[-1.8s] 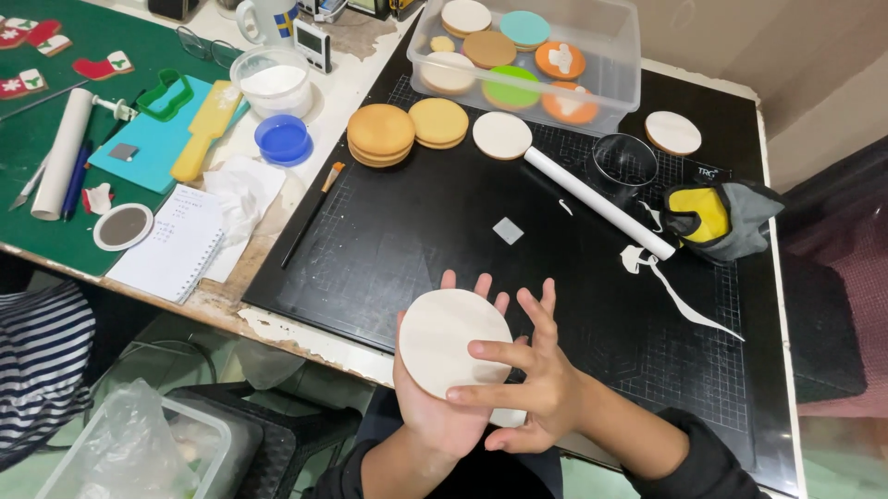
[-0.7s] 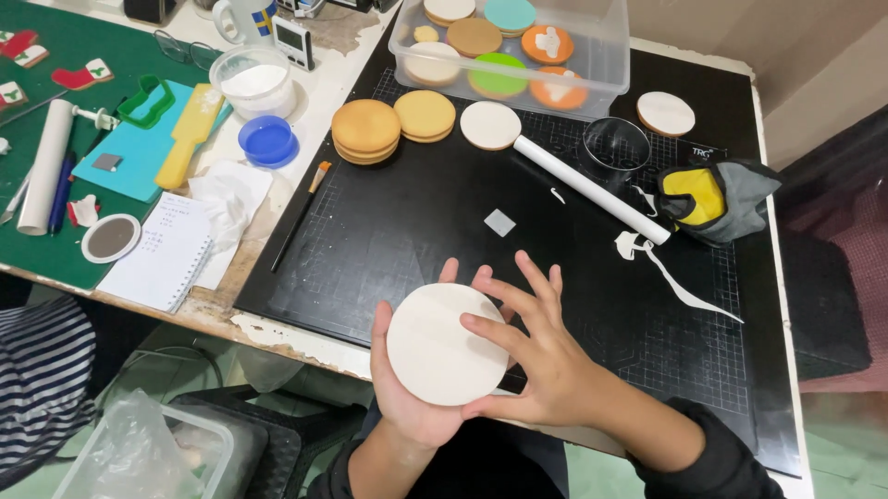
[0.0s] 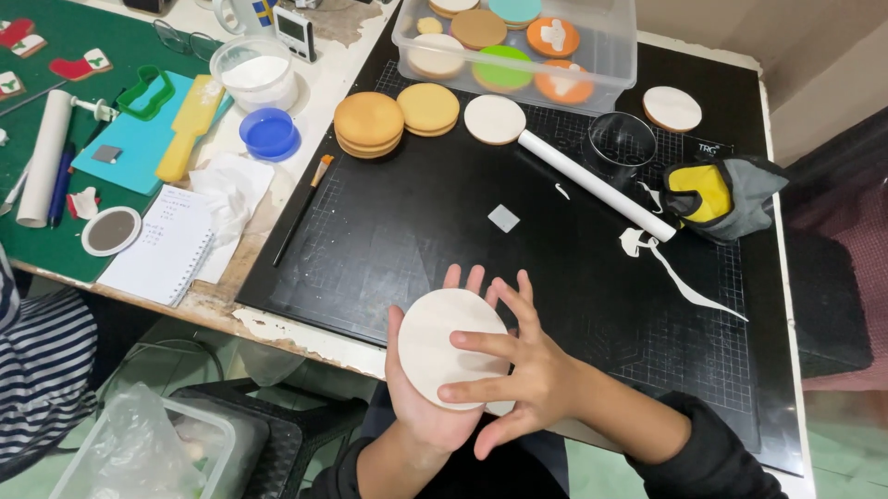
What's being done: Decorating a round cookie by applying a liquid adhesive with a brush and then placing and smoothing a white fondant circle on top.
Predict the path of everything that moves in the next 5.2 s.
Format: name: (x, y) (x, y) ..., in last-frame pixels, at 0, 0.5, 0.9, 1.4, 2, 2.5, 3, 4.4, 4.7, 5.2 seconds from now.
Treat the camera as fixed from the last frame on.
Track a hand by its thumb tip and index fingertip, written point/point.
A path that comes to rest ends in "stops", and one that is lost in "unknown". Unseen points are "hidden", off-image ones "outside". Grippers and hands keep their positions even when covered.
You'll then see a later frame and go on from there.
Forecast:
round cookie topped with white fondant: (454, 348) (448, 349) (451, 346) (442, 346) (440, 352) (441, 365) (442, 375) (438, 366) (436, 368) (453, 345)
left hand: (392, 306)/(454, 266) (385, 309)/(449, 267) (389, 309)/(446, 266) (373, 310)/(442, 263) (369, 303)/(447, 263) (382, 313)/(460, 269) (385, 319)/(465, 277) (378, 305)/(451, 266) (376, 308)/(459, 272) (361, 359)/(438, 279)
right hand: (479, 460)/(445, 397) (481, 463)/(434, 402) (479, 466)/(425, 391) (488, 448)/(440, 395) (528, 428)/(459, 400) (468, 450)/(475, 361) (518, 395)/(513, 299) (510, 403)/(505, 313) (469, 430)/(462, 366) (441, 417)/(456, 363)

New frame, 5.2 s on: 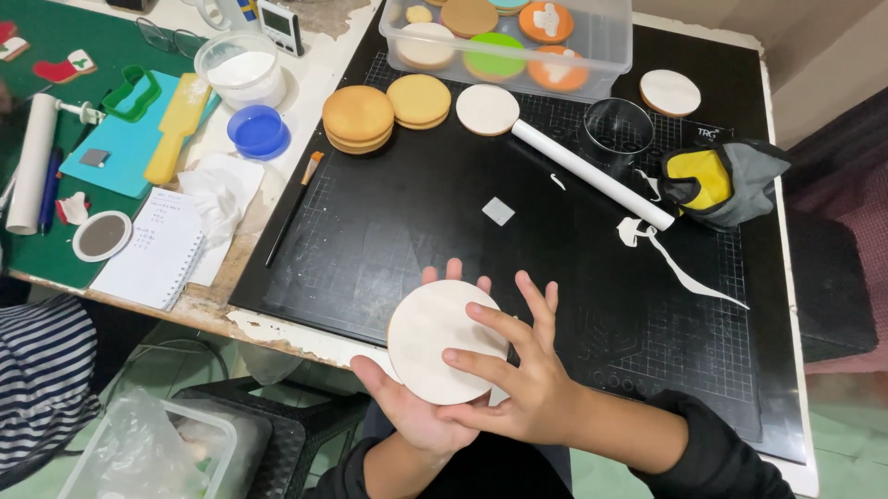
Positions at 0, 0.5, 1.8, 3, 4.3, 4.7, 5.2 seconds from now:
round cookie topped with white fondant: (447, 341) (448, 341) (429, 345) (434, 349) (466, 312) (471, 263) (504, 239)
left hand: (353, 358)/(430, 274) (380, 301)/(446, 264) (355, 315)/(426, 263) (388, 321)/(442, 277) (424, 260)/(507, 269) (386, 237)/(467, 213) (438, 275)/(445, 201)
right hand: (438, 413)/(450, 360) (466, 411)/(462, 330) (473, 460)/(419, 394) (429, 391)/(429, 311) (592, 247)/(506, 226) (558, 230)/(503, 218) (565, 236)/(504, 231)

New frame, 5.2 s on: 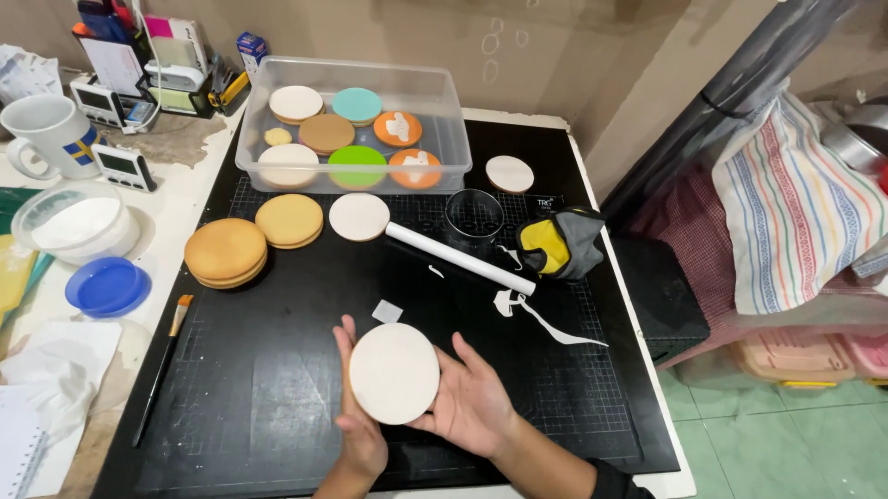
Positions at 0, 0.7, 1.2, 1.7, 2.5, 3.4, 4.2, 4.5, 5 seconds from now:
round cookie topped with white fondant: (394, 373) (573, 158) (555, 164) (550, 158) (543, 158) stops
yellow and gray cloth: (559, 245) (559, 245) (559, 245) (559, 245) (559, 245) (476, 357) (441, 391) (439, 390) (437, 398)
left hand: (338, 425)/(336, 331) (369, 403)/(351, 333) (397, 401)/(363, 337) (383, 416)/(372, 347) (441, 397)/(449, 376) (445, 397)/(438, 332) (457, 415)/(457, 391) (457, 415)/(457, 391) (439, 404)/(439, 400)
right hand: (454, 335)/(401, 339) (612, 149)/(583, 146) (582, 147)/(570, 150) (571, 136)/(569, 137) (484, 284)/(478, 246) (487, 364)/(473, 336) (524, 255)/(528, 235) (520, 258)/(532, 248) (519, 285)/(520, 274)

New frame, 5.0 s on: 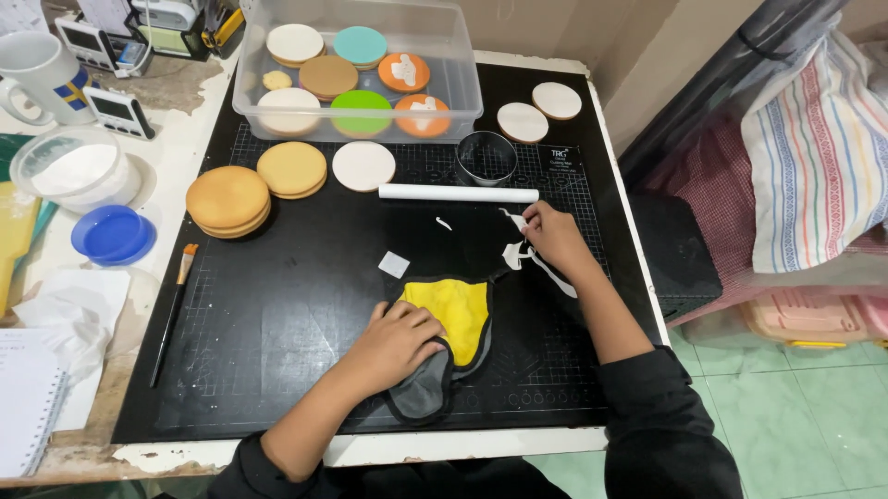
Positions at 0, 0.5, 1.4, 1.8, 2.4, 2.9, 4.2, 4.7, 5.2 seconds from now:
yellow and gray cloth: (440, 340) (355, 473) outside (371, 497) (374, 461) (385, 477) hidden hidden hidden
round metal cutter ring: (486, 158) (486, 158) (486, 158) (486, 158) (486, 158) (486, 158) (480, 158) (477, 159) (443, 175)
white fondant scraps: (524, 255) (516, 257) (566, 279) (579, 276) (430, 212) (423, 221) (447, 289) stops
left hand: (441, 345)/(441, 341) (344, 473)/(337, 482) outside outside/(375, 492) (396, 481)/(388, 478) (396, 478)/(393, 474) unknown
right hand: (524, 232)/(526, 221) (510, 274)/(512, 242) (577, 281)/(574, 280) (587, 275)/(585, 258) (436, 204)/(428, 196) (434, 219)/(417, 206) (503, 177)/(505, 158) (500, 179)/(498, 176) (491, 171)/(485, 175)

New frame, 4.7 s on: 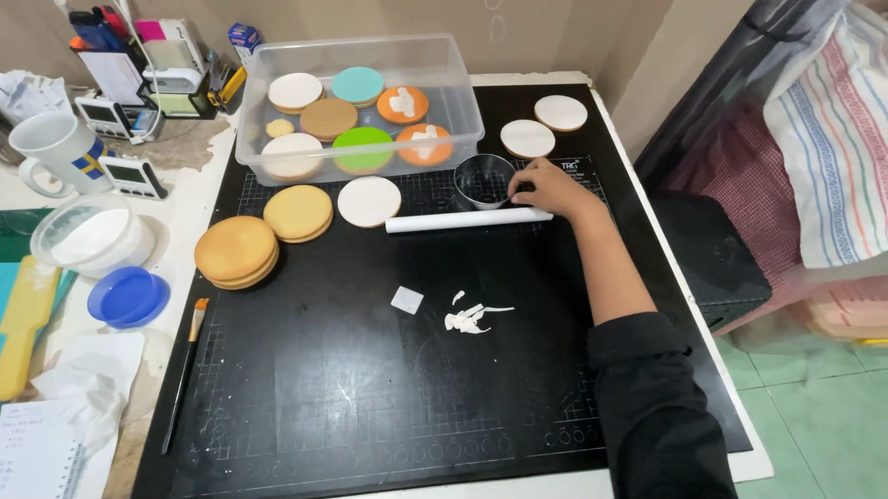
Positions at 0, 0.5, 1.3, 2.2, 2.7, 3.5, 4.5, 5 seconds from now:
round metal cutter ring: (486, 182) (449, 200) (451, 276) (487, 234) (480, 177) (465, 186) stops
white fondant scraps: (469, 319) (469, 319) (469, 319) (469, 319) (469, 319) (456, 291) (458, 296) (453, 277)
right hand: (512, 199)/(510, 196) (499, 191)/(493, 196) (486, 249)/(486, 236) (503, 240)/(497, 238) (454, 283)/(450, 278) (448, 283)/(444, 277) (467, 299)/(463, 295) (459, 277)/(462, 255)

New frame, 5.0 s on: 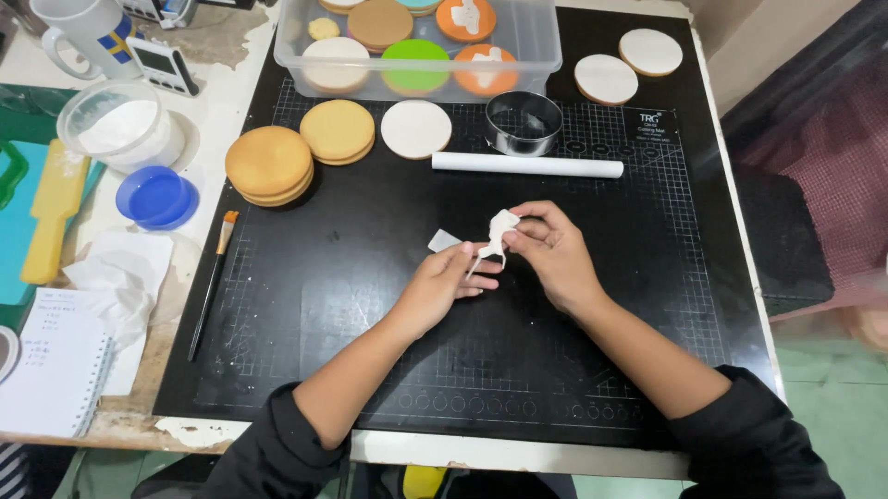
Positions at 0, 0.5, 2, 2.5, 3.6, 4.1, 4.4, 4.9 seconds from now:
white fondant scraps: (497, 233) (474, 246) (494, 263) (489, 243) (513, 266) (487, 280) (463, 265) (427, 237)
left hand: (464, 245)/(490, 245) (463, 244)/(483, 244) (487, 250)/(509, 248) (468, 237)/(473, 247) (451, 251)/(446, 228) (447, 238)/(474, 238) (458, 242)/(488, 245) (433, 217)/(451, 243)
right hand: (504, 235)/(510, 210) (474, 272)/(467, 251) (485, 253)/(474, 239) (484, 240)/(477, 225) (512, 259)/(511, 257) (500, 272)/(497, 265) (485, 263)/(476, 256) (552, 345)/(570, 328)

